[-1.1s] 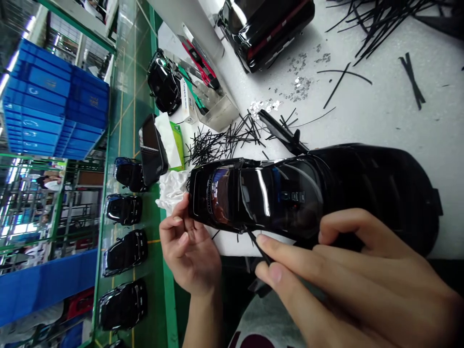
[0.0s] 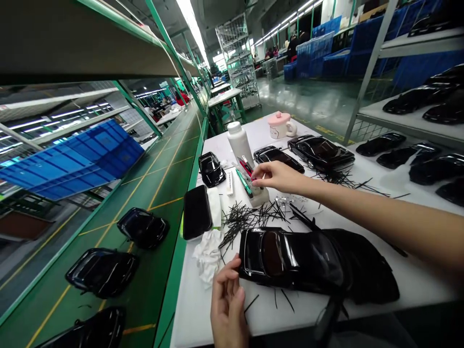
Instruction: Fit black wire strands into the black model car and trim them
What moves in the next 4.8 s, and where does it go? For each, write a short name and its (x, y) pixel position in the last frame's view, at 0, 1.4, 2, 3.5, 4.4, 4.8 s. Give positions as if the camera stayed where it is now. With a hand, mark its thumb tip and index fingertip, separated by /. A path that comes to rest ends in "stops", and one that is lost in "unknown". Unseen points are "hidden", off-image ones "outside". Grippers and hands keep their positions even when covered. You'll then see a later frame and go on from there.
thin metal pick tool: (249, 178) (363, 287) (353, 280) (358, 238) hidden hidden
left hand: (238, 280)/(232, 280) (244, 274)/(235, 271) (241, 276)/(234, 272) (236, 274)/(228, 280) (291, 297)/(305, 301) (303, 289)/(323, 294)
right hand: (251, 182)/(253, 180) (365, 289)/(372, 306) (360, 278)/(367, 314) (343, 220)/(359, 226) (349, 237)/(333, 214) (428, 245)/(425, 219)

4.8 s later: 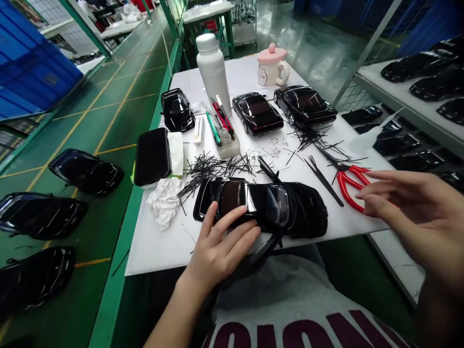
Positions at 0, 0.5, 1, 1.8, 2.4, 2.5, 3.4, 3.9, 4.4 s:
black wire strand: hidden hidden (256, 230) (257, 236) (262, 234) (267, 239) (246, 230) (268, 223) (272, 225)
left hand: (247, 234)/(263, 237) (243, 234)/(251, 245) (247, 234)/(245, 254) (238, 228)/(247, 241) (242, 225)/(245, 235) (241, 224)/(244, 234) (237, 230)/(231, 241) (257, 222)/(242, 237) (265, 226)/(247, 241)
right hand: (358, 200)/(366, 178) (292, 232)/(286, 222) (268, 227)/(263, 232) (279, 231)/(284, 246) (310, 166)/(306, 170) (300, 155)/(297, 159) (278, 153)/(281, 155) (271, 216)/(280, 222) (273, 222)/(281, 227)

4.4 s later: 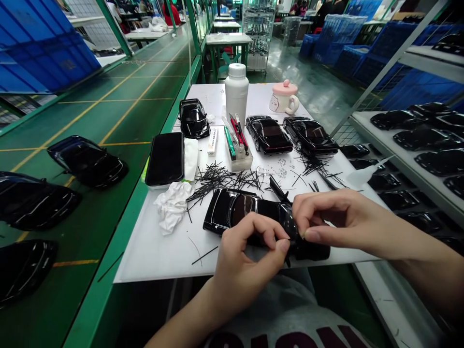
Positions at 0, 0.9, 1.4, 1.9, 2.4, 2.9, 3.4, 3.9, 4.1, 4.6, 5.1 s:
black wire strand: (294, 241) (293, 243) (284, 247) (283, 250) (279, 249) (275, 245) (266, 240) (263, 238) (263, 238) (262, 243) (261, 242)
left hand: (286, 241)/(271, 254) (289, 249)/(275, 254) (259, 240)/(263, 254) (262, 243)/(263, 258) (255, 243)/(263, 248) (255, 241)/(263, 248) (259, 242)/(265, 250) (258, 237)/(263, 247) (258, 237)/(263, 246) (255, 243)/(252, 230) (256, 241)/(256, 230)
right hand: (296, 238)/(302, 244) (296, 244)/(305, 250) (303, 254)/(314, 261) (313, 264)/(321, 270) (313, 266)/(325, 273) (314, 270)/(326, 277) (280, 244)/(270, 239) (274, 238)/(267, 241) (275, 240)/(264, 242) (281, 245)/(269, 243) (285, 240)/(271, 246)

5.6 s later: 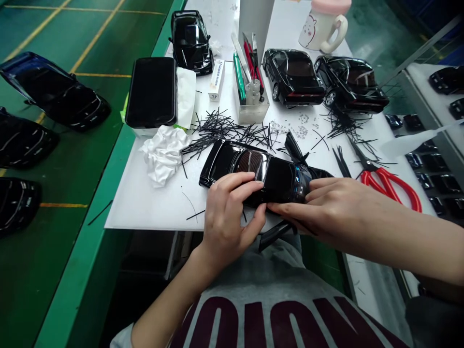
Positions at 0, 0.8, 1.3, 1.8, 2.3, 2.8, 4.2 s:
black wire strand: (266, 207) (269, 208) (272, 199) (267, 203) (271, 205) (276, 213) (277, 213)
left hand: (260, 202)/(262, 187) (257, 203)/(262, 187) (259, 201)/(260, 179) (254, 203)/(260, 184) (249, 204)/(266, 194) (253, 203)/(270, 206) (258, 205)/(263, 217)
right hand: (294, 212)/(275, 212) (298, 218)/(278, 215) (278, 228)/(296, 236) (291, 233)/(279, 233) (308, 230)/(288, 224) unknown

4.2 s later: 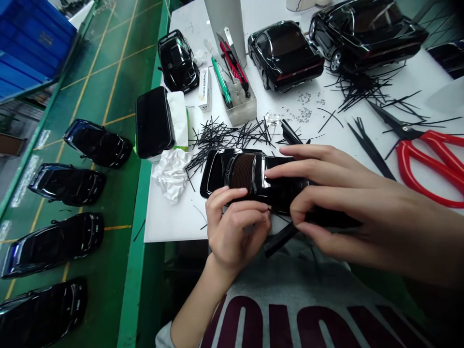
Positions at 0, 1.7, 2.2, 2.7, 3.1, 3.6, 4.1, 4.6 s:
black wire strand: (280, 217) (279, 213) (282, 212) (287, 217) (331, 219) (343, 239) (338, 241) (337, 241)
left hand: (260, 210)/(263, 224) (263, 215)/(265, 234) (270, 213)/(272, 230) (263, 215)/(249, 239) (301, 222)/(273, 237) (327, 237)/(283, 251) (329, 241)/(283, 255) (338, 251)/(293, 262)

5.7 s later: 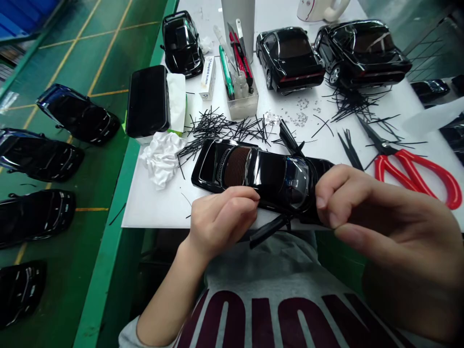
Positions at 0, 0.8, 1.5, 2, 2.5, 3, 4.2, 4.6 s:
black tweezers: (352, 154) (352, 154) (352, 154) (352, 154) (352, 154) (352, 154) (334, 203) (329, 195)
black wire strand: (271, 210) (254, 204) (253, 206) (263, 206) (256, 210) (247, 208) stops
left hand: (251, 202)/(253, 216) (250, 201)/(237, 215) (246, 201)/(236, 214) (248, 205)/(244, 208) (247, 213)/(249, 222) (237, 214)/(235, 217) (242, 223)/(243, 226) (242, 223)/(244, 227)
right hand: (327, 229)/(342, 241) (270, 204)/(262, 207) (273, 206)/(276, 218) (283, 209)/(274, 215) (304, 215)/(294, 211) (362, 147)/(356, 141) (280, 201)/(270, 203) (278, 201)/(270, 203)

